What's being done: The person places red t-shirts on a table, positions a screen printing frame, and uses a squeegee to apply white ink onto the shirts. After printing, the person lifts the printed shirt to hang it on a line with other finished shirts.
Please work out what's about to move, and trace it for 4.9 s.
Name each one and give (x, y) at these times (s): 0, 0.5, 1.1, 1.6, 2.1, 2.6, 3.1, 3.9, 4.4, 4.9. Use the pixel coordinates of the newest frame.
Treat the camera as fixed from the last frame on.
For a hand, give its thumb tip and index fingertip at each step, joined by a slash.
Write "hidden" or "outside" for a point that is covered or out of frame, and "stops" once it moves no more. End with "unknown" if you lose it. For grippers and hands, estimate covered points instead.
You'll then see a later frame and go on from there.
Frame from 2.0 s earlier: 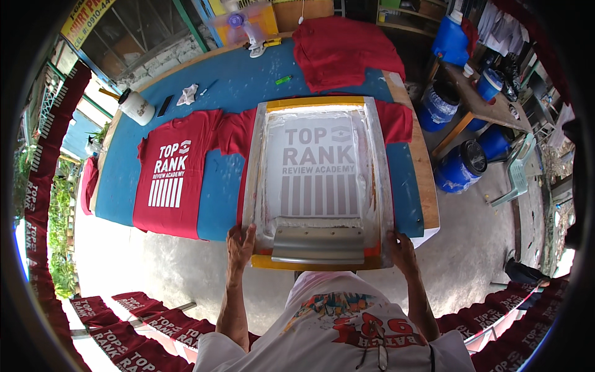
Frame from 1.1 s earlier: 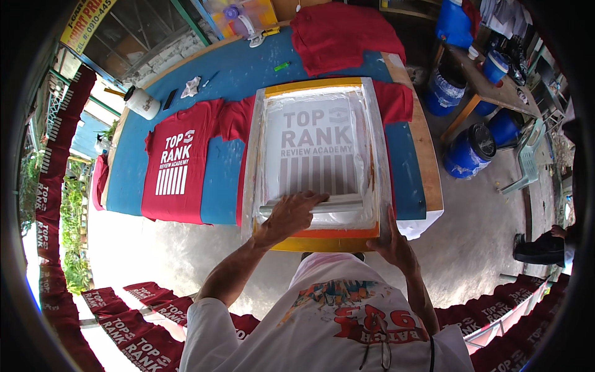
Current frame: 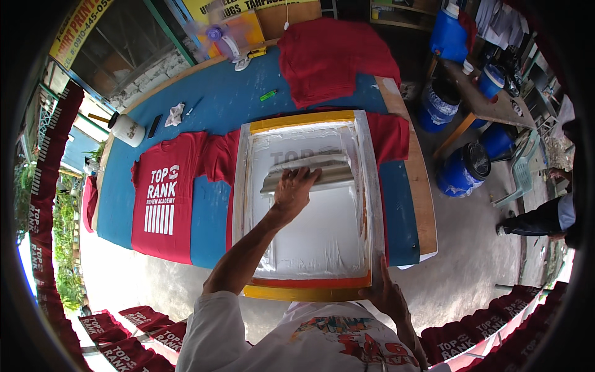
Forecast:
metal squeegee: (308, 177) (293, 143) (295, 244) (302, 265) (280, 274) hidden hidden hidden hidden hidden
screen printing frame with yellow tape: (308, 200) (307, 201) (304, 203) (305, 194) (281, 195) (281, 195) hidden hidden hidden hidden
red t-shirt with white TOP RANK print: (165, 197) (165, 197) (165, 197) (165, 197) (165, 197) (165, 197) (160, 209) (119, 215) (80, 242) (73, 280)
left hand: (304, 185)/(317, 172) (286, 148)/(304, 134) (292, 256)/(307, 238) (311, 285)/(318, 263) (231, 287)/(226, 270) (210, 253)/(215, 245) (196, 269)/(203, 263) (109, 272)/(111, 267) (72, 286)/(74, 278) (79, 309)/(81, 310)
right hand: (360, 294)/(386, 257) (360, 296)/(386, 258) (361, 290)/(385, 253) (368, 282)/(388, 245) (284, 275)/(290, 256) (147, 245)/(143, 236) (150, 237)/(143, 230) (83, 172)/(84, 170) (47, 200)/(48, 199) (51, 244)/(51, 243)

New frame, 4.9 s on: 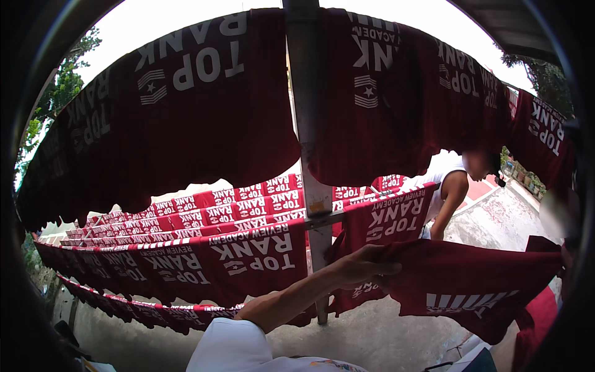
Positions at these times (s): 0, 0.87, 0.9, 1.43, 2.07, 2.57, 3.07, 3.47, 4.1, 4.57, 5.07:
red t-shirt with white TOP RANK print: (470, 288) (277, 299) (271, 300) (208, 303) (197, 292) (182, 275) (182, 204) (194, 155) (195, 84) (221, 39) (228, 92)
left hand: (398, 265)/(403, 256) (178, 243)/(171, 214) (170, 245)/(165, 218) (129, 258)/(129, 231) (108, 252)/(100, 221) (86, 217)/(80, 193) (57, 156)/(59, 151) (60, 100)/(65, 100) (72, 42)/(76, 37) outside (129, 63)/(130, 59)
right hand: (562, 245)/(561, 243) (440, 242)/(430, 238) (432, 243)/(422, 240) (328, 309)/(335, 272) (305, 262)/(306, 254) (241, 241)/(253, 231) (239, 51)/(225, 23) (247, 2)/outside outside outside outside

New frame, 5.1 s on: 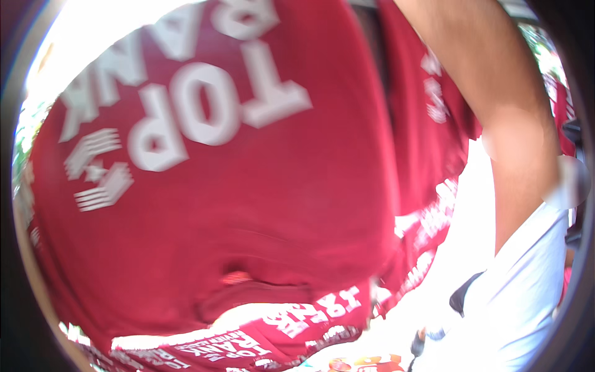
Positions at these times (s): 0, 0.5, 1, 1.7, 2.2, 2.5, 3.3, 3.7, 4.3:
red t-shirt with white TOP RANK print: (214, 121) (231, 164) (231, 164) hidden hidden hidden hidden hidden hidden
left hand: (68, 114)/(71, 107) (297, 370)/(301, 356) (396, 362)/(399, 354) (422, 357)/(425, 354) outside outside outside unknown

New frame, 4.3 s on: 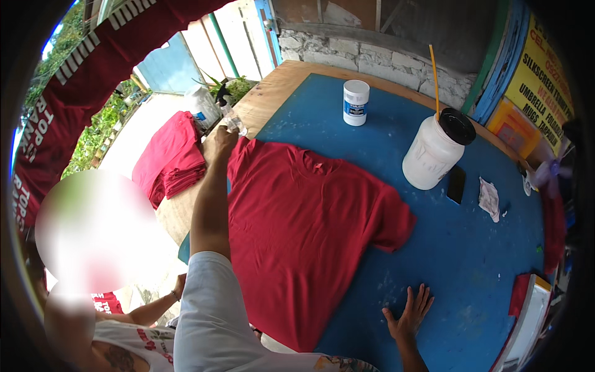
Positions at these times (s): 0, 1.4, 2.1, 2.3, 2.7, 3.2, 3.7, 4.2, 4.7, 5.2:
clear spray bottle with black nozzle: (231, 116) (316, 171) hidden hidden (522, 350) (526, 331) (502, 358) hidden (513, 357) (535, 292)
left hand: (235, 129)/(223, 126) (322, 150)/(300, 134) unknown
right hand: (382, 310)/(410, 288) (397, 354)/(403, 332) outside outside outside outside outside outside outside outside

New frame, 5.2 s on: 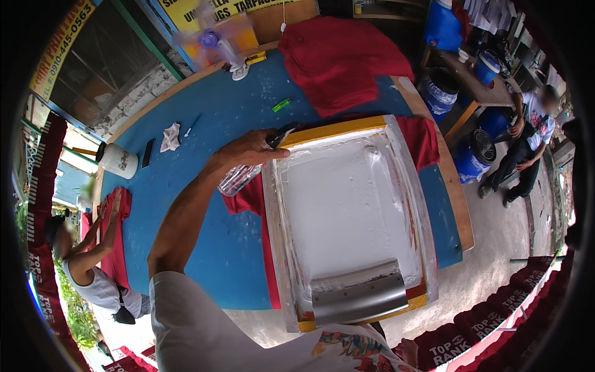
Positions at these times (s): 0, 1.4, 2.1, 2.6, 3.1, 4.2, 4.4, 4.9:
metal squeegee: (359, 295) (359, 295) (357, 290) (347, 276) (366, 310) (316, 149) (315, 154) (347, 276)
clear spray bottle with black nozzle: (251, 166) (241, 100) stops
left hand: (287, 153)/(279, 140) (248, 77)/(239, 74) (354, 320)/(360, 293) (343, 290)/(357, 266) (360, 317)/(378, 298) (310, 156)/(324, 139) (307, 166)/(320, 148) (340, 287)/(348, 264)
right hand: (405, 336)/(403, 338) (402, 345)/(401, 346) (415, 298)/(435, 263) (409, 293)/(428, 256) (412, 296)/(428, 260) (414, 301)/(432, 265) (414, 300)/(433, 264) (415, 296)/(431, 262)

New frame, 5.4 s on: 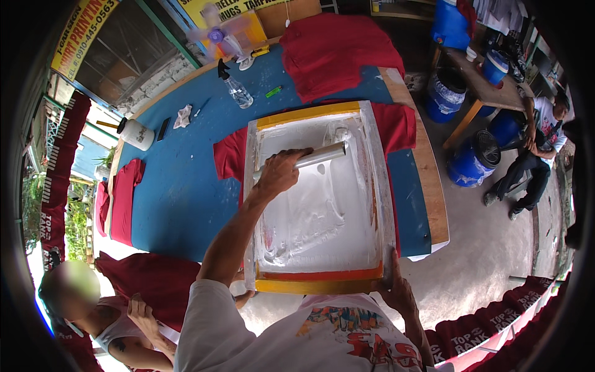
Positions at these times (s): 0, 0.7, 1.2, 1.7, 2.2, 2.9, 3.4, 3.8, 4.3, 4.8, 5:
metal squeegee: (300, 161) (325, 142) (311, 241) (304, 243) (316, 240) (303, 131) (312, 178) (318, 261) (320, 264) stops
left hand: (294, 169)/(307, 150) (317, 145)/(338, 134) (300, 250)/(328, 240) (295, 262)/(319, 243) (314, 248)/(328, 231) (293, 135)/(312, 123) (302, 187)/(321, 170) (314, 272)/(331, 254) (323, 284)/(331, 258) (255, 258)/(244, 255) (256, 253)/(250, 255)
right hand: (375, 284)/(397, 250) (372, 288)/(398, 253) (374, 283)/(397, 248) (373, 278)/(396, 244) (374, 283)/(397, 248) (375, 286)/(399, 252) (374, 282)/(399, 249) (375, 279)/(398, 246) (379, 276)/(396, 241) (394, 258)/(401, 243) (403, 250)/(406, 238)

